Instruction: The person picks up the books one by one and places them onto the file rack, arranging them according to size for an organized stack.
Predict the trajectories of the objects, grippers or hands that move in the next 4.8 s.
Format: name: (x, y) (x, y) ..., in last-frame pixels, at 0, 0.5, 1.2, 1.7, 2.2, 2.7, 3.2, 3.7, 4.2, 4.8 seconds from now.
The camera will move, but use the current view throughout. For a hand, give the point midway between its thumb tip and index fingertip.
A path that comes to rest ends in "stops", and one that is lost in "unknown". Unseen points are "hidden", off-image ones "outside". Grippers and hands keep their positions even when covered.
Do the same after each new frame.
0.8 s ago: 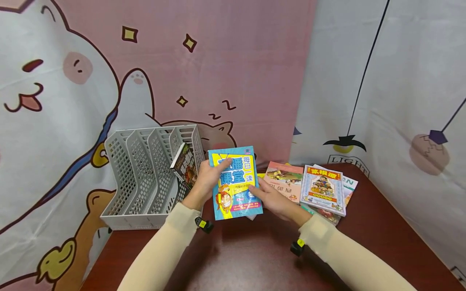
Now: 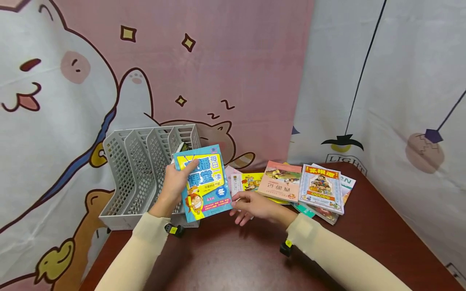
blue book with yellow cartoon cover: (204, 183) (175, 184) (147, 186) (135, 173) (147, 158) (159, 158) (165, 166) (169, 178) (169, 180) (171, 175)
left hand: (200, 161) (168, 164) (135, 166) (124, 154) (139, 142) (154, 145) (167, 154) (172, 159) (172, 156) (174, 154)
right hand: (233, 205) (216, 209) (194, 205) stops

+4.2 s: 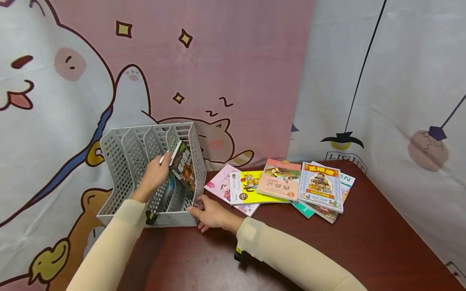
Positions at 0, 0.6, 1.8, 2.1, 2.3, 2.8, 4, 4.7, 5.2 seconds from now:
blue book with yellow cartoon cover: (167, 179) (169, 174) (168, 170) stops
salmon-pink Journey to the West book: (279, 179) (279, 179) (279, 179) (279, 179) (279, 179) (280, 180) (277, 182) (260, 165) (245, 175)
left hand: (170, 155) (172, 153) (228, 163) (246, 170) (254, 175) (273, 196) (278, 201) (243, 176) (227, 173)
right hand: (193, 207) (193, 207) (231, 193) (250, 177) (259, 171) (278, 165) (290, 167) (284, 160) (271, 169)

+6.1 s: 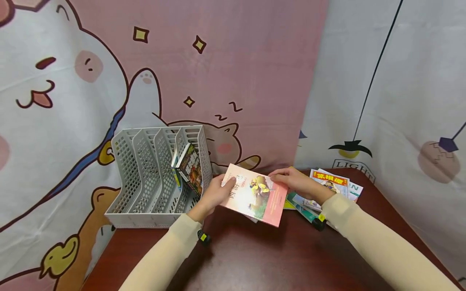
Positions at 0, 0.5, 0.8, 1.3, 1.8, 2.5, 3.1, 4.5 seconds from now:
salmon-pink Journey to the West book: (254, 195) (256, 202) (258, 199) (250, 180) (243, 189) (236, 189) (213, 188) (148, 192)
left hand: (238, 180) (243, 182) (237, 178) (234, 162) (238, 164) (233, 165) (207, 163) (135, 170)
right hand: (272, 179) (267, 190) (269, 187) (265, 179) (259, 187) (251, 190) (239, 204) (201, 203)

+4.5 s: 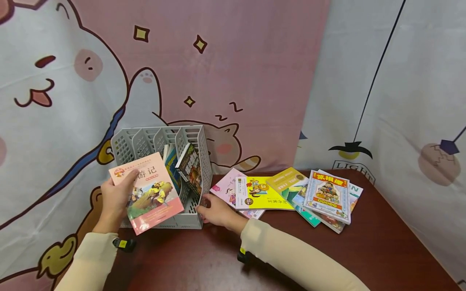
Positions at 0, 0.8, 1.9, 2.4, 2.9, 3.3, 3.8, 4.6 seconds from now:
salmon-pink Journey to the West book: (147, 192) (139, 176) (160, 153) (168, 153) (171, 153) (173, 155) (165, 165) (167, 154)
left hand: (134, 170) (126, 155) (153, 140) (167, 144) (171, 141) (173, 146) (175, 151) (184, 147)

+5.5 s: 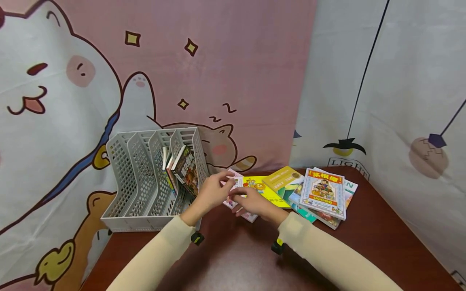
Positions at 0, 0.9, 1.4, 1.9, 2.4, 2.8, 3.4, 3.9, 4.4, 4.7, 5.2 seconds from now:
white book with red and yellow title banner: (323, 192) (323, 192) (323, 192) (329, 194) (320, 185) (290, 169) (250, 166) (249, 171) (246, 178) (245, 182) (238, 185)
left hand: (237, 178) (306, 197) (311, 196) unknown
right hand: (231, 197) (324, 191) (348, 199) (349, 197) (340, 186) (305, 172) (264, 171) (263, 173) (261, 179) (258, 185) (252, 191)

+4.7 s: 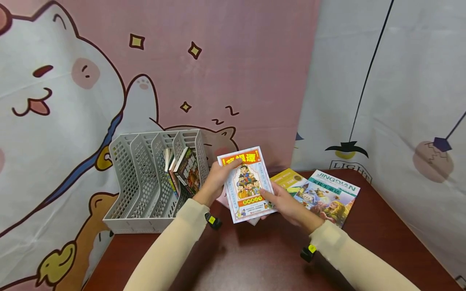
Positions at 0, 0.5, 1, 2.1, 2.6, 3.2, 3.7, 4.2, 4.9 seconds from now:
white book with red and yellow title banner: (247, 184) (240, 187) (211, 185) (166, 190) (151, 191) (131, 185) (126, 183) (149, 169) (164, 161)
left hand: (243, 161) (236, 163) (206, 163) (156, 170) (140, 169) (118, 163) (115, 161) (140, 155) (161, 155)
right hand: (260, 187) (254, 193) (246, 211) (199, 204) stops

